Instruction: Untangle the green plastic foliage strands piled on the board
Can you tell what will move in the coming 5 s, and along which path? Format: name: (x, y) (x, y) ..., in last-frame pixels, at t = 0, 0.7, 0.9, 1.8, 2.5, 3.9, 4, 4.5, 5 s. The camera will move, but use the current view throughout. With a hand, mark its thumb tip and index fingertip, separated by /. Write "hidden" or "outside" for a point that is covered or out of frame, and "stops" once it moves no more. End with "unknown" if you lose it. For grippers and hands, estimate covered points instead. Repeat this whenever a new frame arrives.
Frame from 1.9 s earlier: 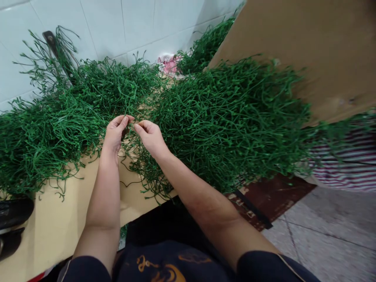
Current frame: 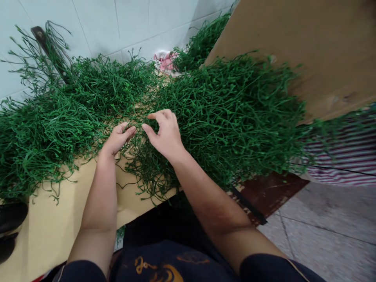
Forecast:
green plastic foliage strand: hidden (136, 126) (135, 122) (141, 126) (142, 130) (138, 130) (138, 130) (146, 129) (142, 126)
left hand: (141, 127)/(131, 132) (140, 128)/(133, 130) (130, 117)/(126, 124) (147, 130)/(140, 130) (143, 129)/(136, 130) (147, 127)/(137, 139) (148, 129)/(137, 139) (152, 131)/(141, 140) (146, 124)/(139, 135)
right hand: (144, 126)/(147, 120) (137, 124)/(140, 130) (143, 118)/(147, 128) (145, 121)/(150, 130) (135, 133)/(144, 130) (140, 126)/(145, 131) (139, 127)/(144, 133) (141, 124)/(149, 129) (169, 103)/(175, 107)

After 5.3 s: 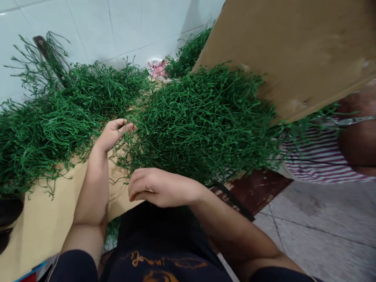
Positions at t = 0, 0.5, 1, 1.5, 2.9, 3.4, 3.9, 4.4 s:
green plastic foliage strand: (125, 128) (125, 131) (132, 124) (133, 121) (138, 123) (137, 123) (110, 122) (127, 132)
left hand: (136, 124)/(134, 130) (133, 121)/(140, 126) (130, 118)/(143, 123) (125, 112)/(141, 121) (136, 125)/(133, 131) (135, 117)/(132, 129) (107, 109)/(111, 126) (130, 118)/(128, 131)
right hand: (137, 189)/(134, 195) (130, 153)/(133, 151) (133, 127)/(134, 119) (132, 126)/(126, 130) (146, 115)/(138, 122) (140, 122)/(132, 127) (120, 161)/(126, 171) (130, 134)/(133, 136)

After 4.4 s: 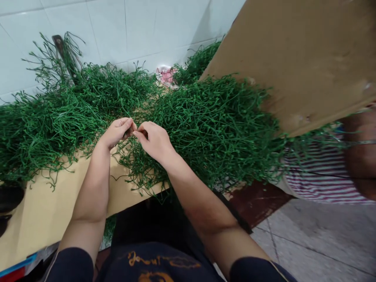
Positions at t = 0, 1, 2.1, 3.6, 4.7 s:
green plastic foliage strand: (133, 130) (124, 120) hidden hidden hidden
green plastic foliage strand: hidden hidden (160, 120) (137, 132) (170, 96)
left hand: (138, 117)/(134, 129) (118, 98)/(134, 102) (136, 144)/(133, 141) (118, 144)/(120, 144) (158, 175)/(150, 188)
right hand: (136, 133)/(139, 135) (117, 133)/(114, 132) (157, 89)/(152, 106) (138, 133)/(142, 139) (160, 97)/(158, 105)

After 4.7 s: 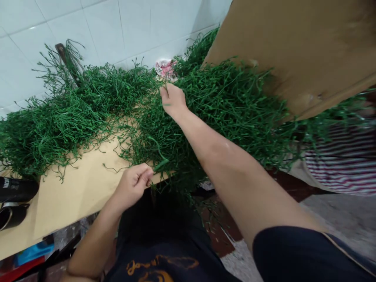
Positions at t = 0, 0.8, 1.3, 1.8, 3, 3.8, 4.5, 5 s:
green plastic foliage strand: (164, 88) (141, 107) (148, 114) (148, 103) (138, 111) (147, 95) (150, 98) (181, 71)
left hand: (151, 161)/(145, 175) (133, 139)/(126, 130) (135, 127)/(135, 137) (140, 133)/(138, 146) (134, 119)/(134, 133) (136, 117)/(128, 109) (144, 126)/(143, 137) (150, 138)/(148, 151)
right hand: (155, 90)/(154, 98) (140, 110)/(144, 114) (135, 104)/(143, 114) (140, 88)/(146, 97) (135, 110)/(146, 115) (137, 101)/(142, 105) (145, 90)/(146, 96) (171, 70)/(168, 78)

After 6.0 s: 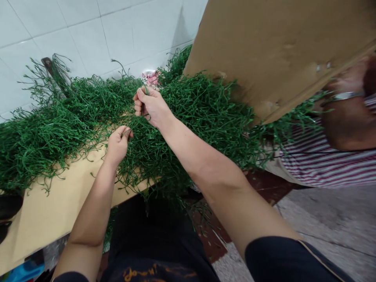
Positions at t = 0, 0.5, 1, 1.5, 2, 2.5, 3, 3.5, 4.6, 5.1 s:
green plastic foliage strand: (145, 102) (167, 88) (138, 113) (132, 127) (129, 128) (132, 127) (163, 118) (131, 121) (154, 121) (134, 126)
left hand: (130, 130)/(131, 139) (128, 143)/(129, 153) (125, 136)/(128, 138) (116, 130)/(120, 133) (116, 132)/(120, 133) (112, 122)/(116, 125) (106, 126)/(110, 128) (117, 128)/(121, 129) (124, 128)/(124, 124) (116, 102)/(122, 108)
right hand: (134, 86)/(138, 97) (150, 76)/(153, 89) (126, 115)/(132, 119) (130, 135)/(133, 135) (125, 134)/(128, 134) (135, 133)/(141, 140) (156, 120)/(155, 127) (127, 127)/(128, 129) (146, 97)/(139, 114) (134, 132)/(134, 135)

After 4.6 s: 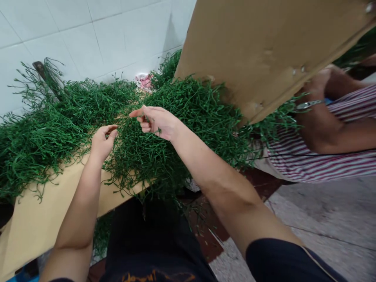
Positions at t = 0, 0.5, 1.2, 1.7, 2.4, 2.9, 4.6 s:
green plastic foliage strand: (147, 124) (127, 130) (120, 129) (136, 123) (132, 137) (137, 144) hidden
left hand: (117, 131)/(118, 128) (109, 107)/(114, 112) (69, 113)/(81, 111) (94, 116)/(106, 119) (125, 124)/(128, 129) (110, 122)/(113, 135) (54, 269)/(56, 272)
right hand: (138, 101)/(132, 117) (128, 136)/(128, 139) (134, 137)/(140, 146) (143, 134)/(144, 135) (113, 137)/(122, 138) (118, 141)/(128, 148) (111, 183)/(107, 170)

